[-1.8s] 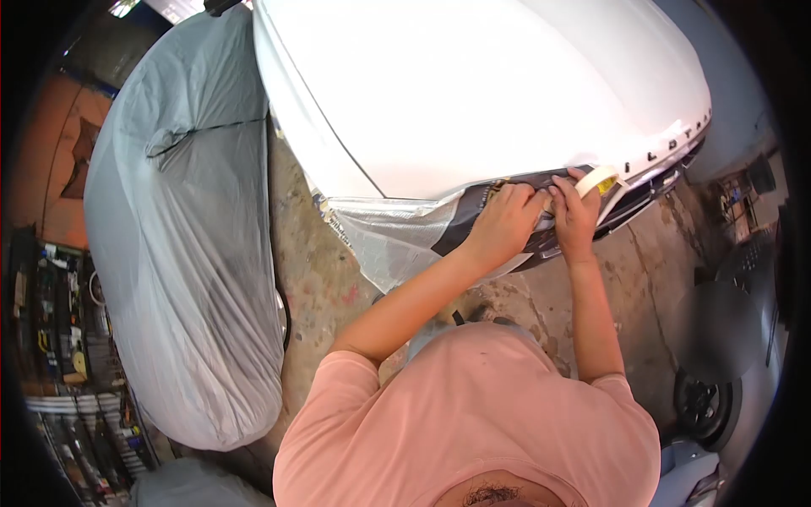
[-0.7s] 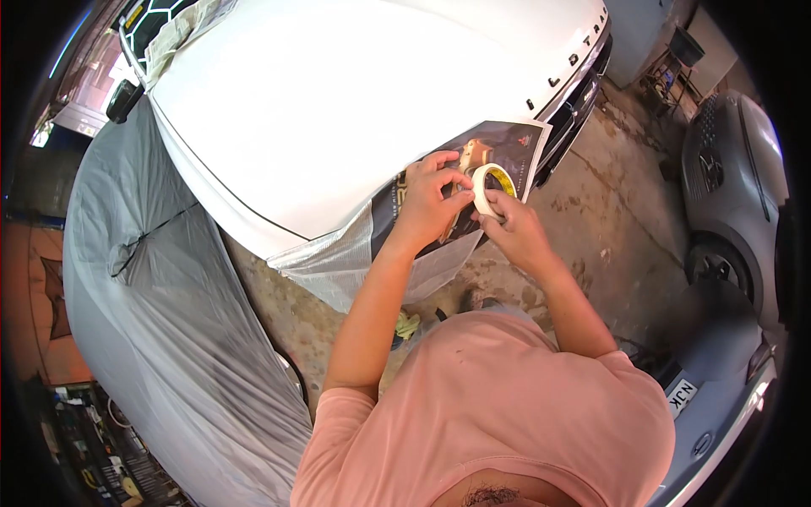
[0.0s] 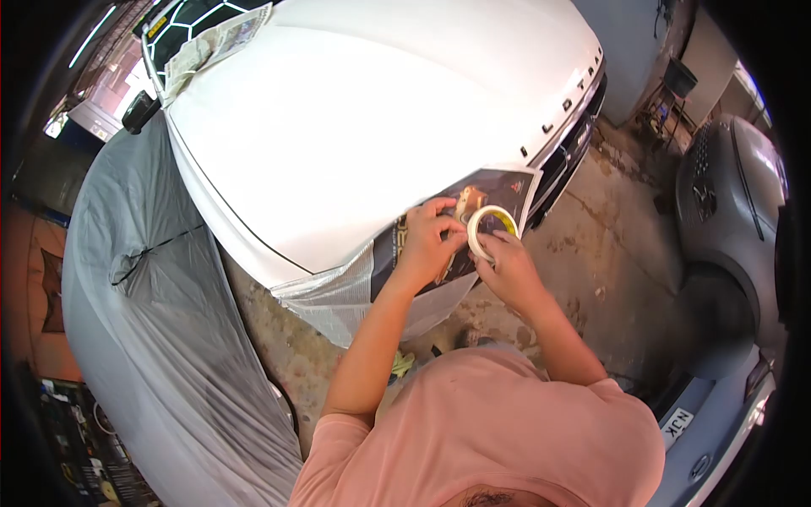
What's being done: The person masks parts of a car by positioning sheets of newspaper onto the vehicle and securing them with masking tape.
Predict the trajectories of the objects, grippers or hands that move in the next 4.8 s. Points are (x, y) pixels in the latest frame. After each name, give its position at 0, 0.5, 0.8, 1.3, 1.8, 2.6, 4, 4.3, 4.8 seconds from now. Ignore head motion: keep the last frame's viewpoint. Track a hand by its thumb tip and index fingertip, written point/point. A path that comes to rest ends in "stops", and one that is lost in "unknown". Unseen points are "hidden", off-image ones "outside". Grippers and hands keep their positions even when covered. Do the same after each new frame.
roll of masking tape: (493, 232) (492, 234) (482, 246) (515, 292) (523, 227) (536, 176) (307, 408) (293, 406) (297, 398)
left hand: (464, 240)/(460, 233) (469, 240)/(464, 230) (471, 239)/(465, 234) (468, 224)/(466, 218) (468, 232)/(466, 211) (471, 236)/(456, 200) (301, 417)/(302, 413) (290, 414)/(291, 411) (294, 407)/(295, 406)
right hand: (478, 258)/(476, 241) (484, 256)/(485, 231) (482, 255)/(483, 246) (487, 262)/(501, 261) (491, 199)/(507, 200) (492, 159)/(514, 145) (311, 426)/(314, 418) (294, 424)/(298, 418) (296, 419)/(299, 413)

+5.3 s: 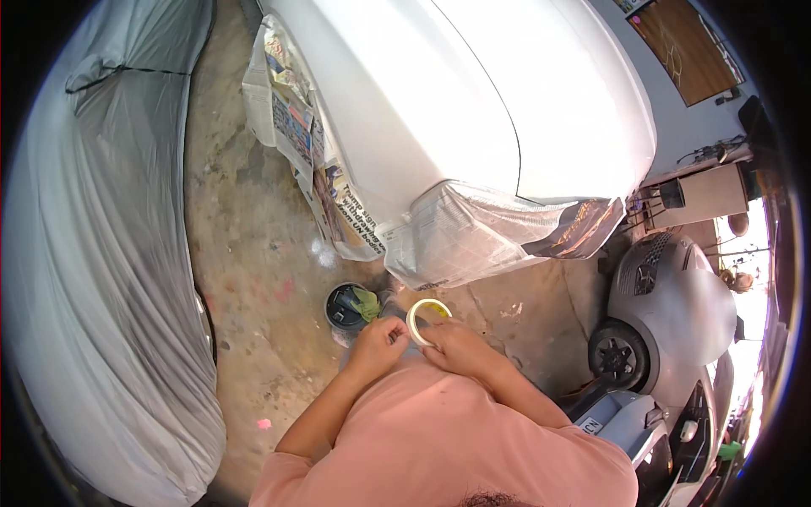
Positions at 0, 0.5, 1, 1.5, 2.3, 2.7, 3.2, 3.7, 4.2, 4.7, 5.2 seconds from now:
roll of masking tape: (430, 322) (430, 271) (409, 261) (410, 246) (265, 352) (228, 359) (195, 288) (194, 135) (229, 46) (232, 15) hidden
newspaper sheet with dense text: (650, 21) (650, 21) (650, 21) (650, 21) (650, 21) (650, 21) (650, 21) (650, 21) (650, 21) outside hidden
left hand: (407, 336)/(403, 334) (420, 287)/(415, 272) (399, 271)/(396, 268) (396, 257)/(394, 256) (216, 393)/(220, 383) outside unknown
right hand: (424, 349)/(425, 339) (427, 296)/(424, 285) (410, 282)/(406, 276) (416, 262)/(408, 261) (264, 375)/(261, 362) (227, 382)/(227, 371) (192, 309)/(193, 299) (184, 149)/(188, 141) (213, 54)/(215, 53) (214, 20)/(219, 18) unknown

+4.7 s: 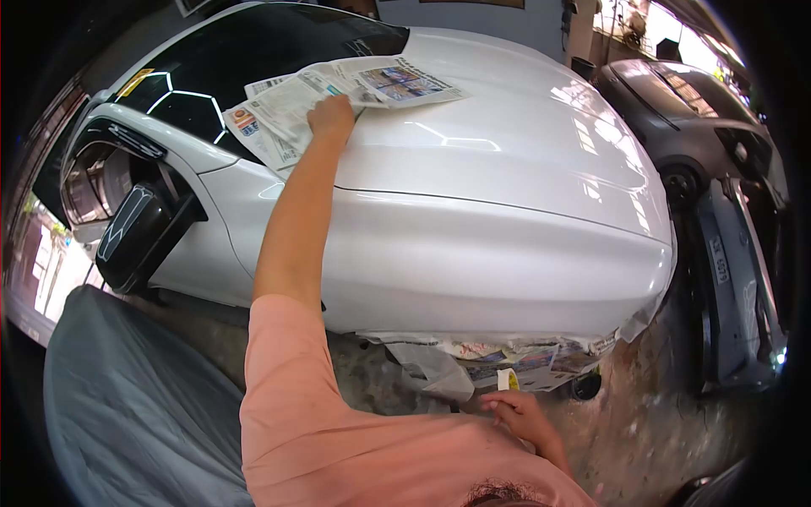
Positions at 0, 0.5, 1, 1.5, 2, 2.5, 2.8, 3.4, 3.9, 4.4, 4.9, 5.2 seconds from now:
roll of masking tape: (508, 383) (621, 359) (437, 414) (374, 350) (372, 316) (282, 256) (236, 200) (228, 216) (257, 214) (266, 215) (266, 213) (266, 236)
newspaper sheet with dense text: (340, 96) (302, 208) outside (275, 405) (217, 281) (237, 264) (235, 268) (232, 271) (243, 268) (244, 265) (239, 265) (259, 267)
left hand: (344, 107)/(342, 104) (275, 250)/(281, 226) (311, 479)/(312, 467) (220, 321)/(223, 318) (214, 188)/(217, 183) (240, 194)/(237, 186) (234, 195)/(235, 185) (234, 191)/(232, 191) (231, 178)/(231, 177) (234, 179)/(232, 178) (267, 219)/(258, 194) (279, 229)/(273, 201)
right hand: (493, 405)/(483, 399) (544, 391)/(566, 366) (422, 473)/(427, 452) (349, 372)/(366, 374) (342, 323)/(354, 324) (281, 275)/(280, 238) (244, 219)/(234, 184) (224, 245)/(202, 220) (256, 220)/(252, 204) (265, 218)/(263, 203) (266, 219)/(266, 204) (262, 248)/(266, 227)

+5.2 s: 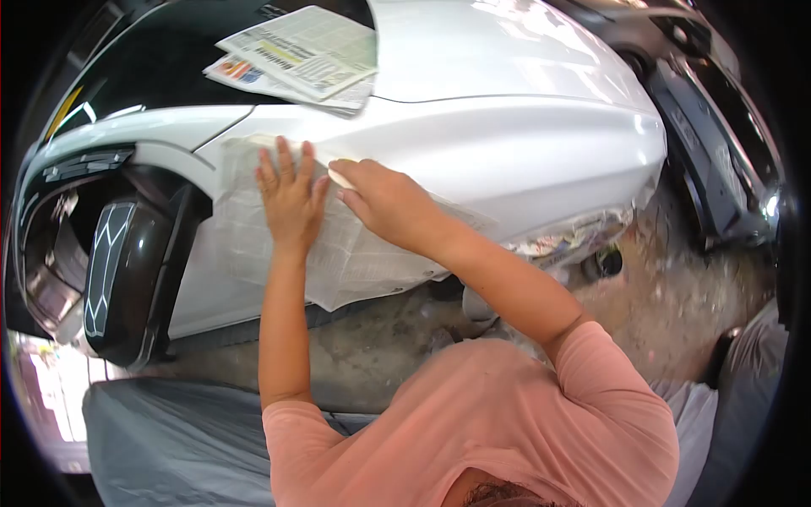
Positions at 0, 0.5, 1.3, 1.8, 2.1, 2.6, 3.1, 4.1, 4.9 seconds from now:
roll of masking tape: (345, 177) (537, 250) (529, 270) (532, 264) (527, 258) (530, 254) (529, 252) (530, 254) (523, 246)
newspaper sheet with dense text: (336, 228) (357, 228) (363, 221) (370, 220) (369, 228) (359, 227) (364, 232) (385, 240) (356, 230)
left hand: (326, 177)/(310, 144) (329, 177)/(313, 145) (416, 292)/(423, 284) (408, 292)/(418, 277) (447, 270)/(455, 253) (492, 232)/(500, 218) (468, 251)/(478, 230) (503, 245)/(508, 250) (516, 279)/(511, 266)
right hand: (345, 195)/(338, 167) (534, 266)/(535, 254) (529, 271)/(523, 266) (529, 266)/(525, 261) (529, 261)/(524, 254) (531, 253)/(529, 257) (526, 247)/(528, 258) (529, 251)/(531, 262) (526, 258)/(519, 251)

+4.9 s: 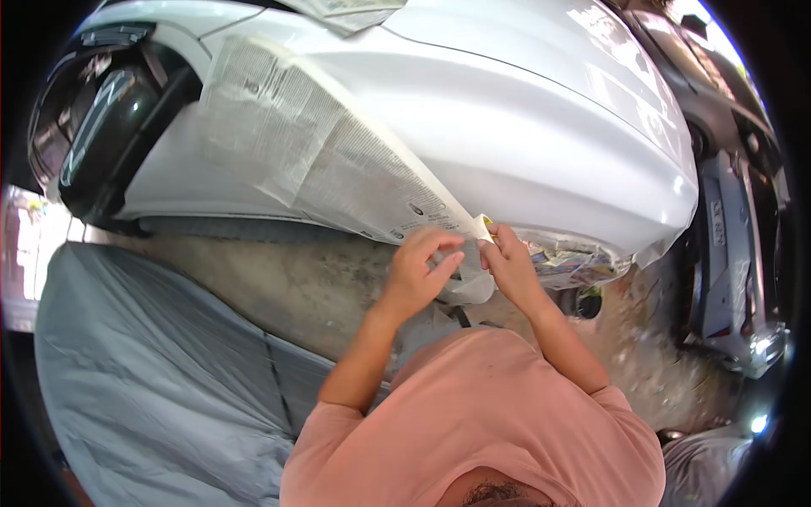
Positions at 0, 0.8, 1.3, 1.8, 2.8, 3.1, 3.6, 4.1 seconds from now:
roll of masking tape: (487, 229) (516, 218) (512, 231) (512, 243) (656, 461) (668, 445) (723, 349) (706, 264)
newspaper sheet with dense text: (317, 146) (340, 156) (332, 142) (347, 164) (629, 415) (643, 399) (678, 343) (661, 296)
left hand: (458, 257)/(459, 241) (451, 179)/(444, 171) (451, 183)/(445, 174) (371, 136)/(364, 125) (608, 369)/(612, 366) (622, 358)/(624, 357) (648, 317)/(650, 313) (628, 287)/(627, 285)
right hand: (484, 243)/(481, 234) (502, 235)/(508, 221) (473, 254)/(487, 236) (470, 271)/(476, 275) (645, 452)/(648, 452) (658, 437)/(662, 437) (709, 352)/(713, 350) (697, 273)/(699, 274)

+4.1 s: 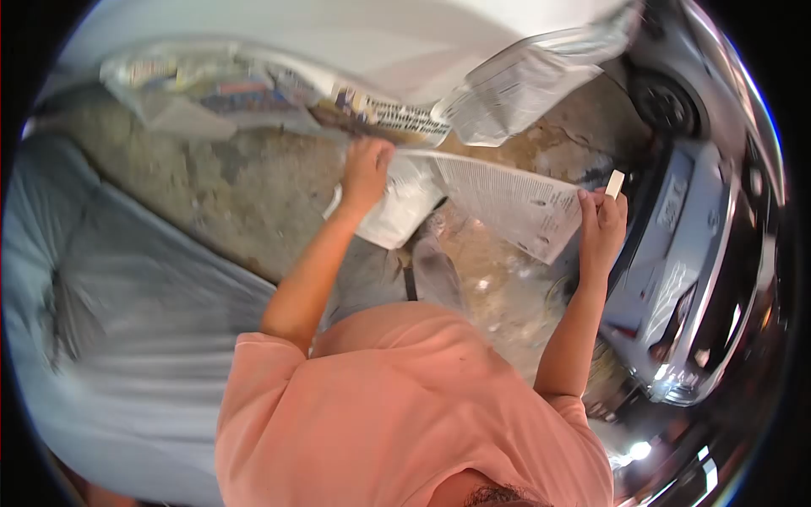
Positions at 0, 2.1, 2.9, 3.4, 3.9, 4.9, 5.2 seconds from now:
roll of masking tape: (615, 186) (579, 122) (578, 122) hidden hidden hidden hidden
newspaper sheet with dense text: (463, 196) (460, 152) (459, 152) hidden hidden (468, 146) (483, 146)
left hand: (390, 154)/(389, 150) (367, 102)/(370, 102) (368, 102)/(365, 102) unknown
right hand: (583, 193)/(590, 200) (575, 130)/(578, 142) (574, 130)/(577, 142) unknown

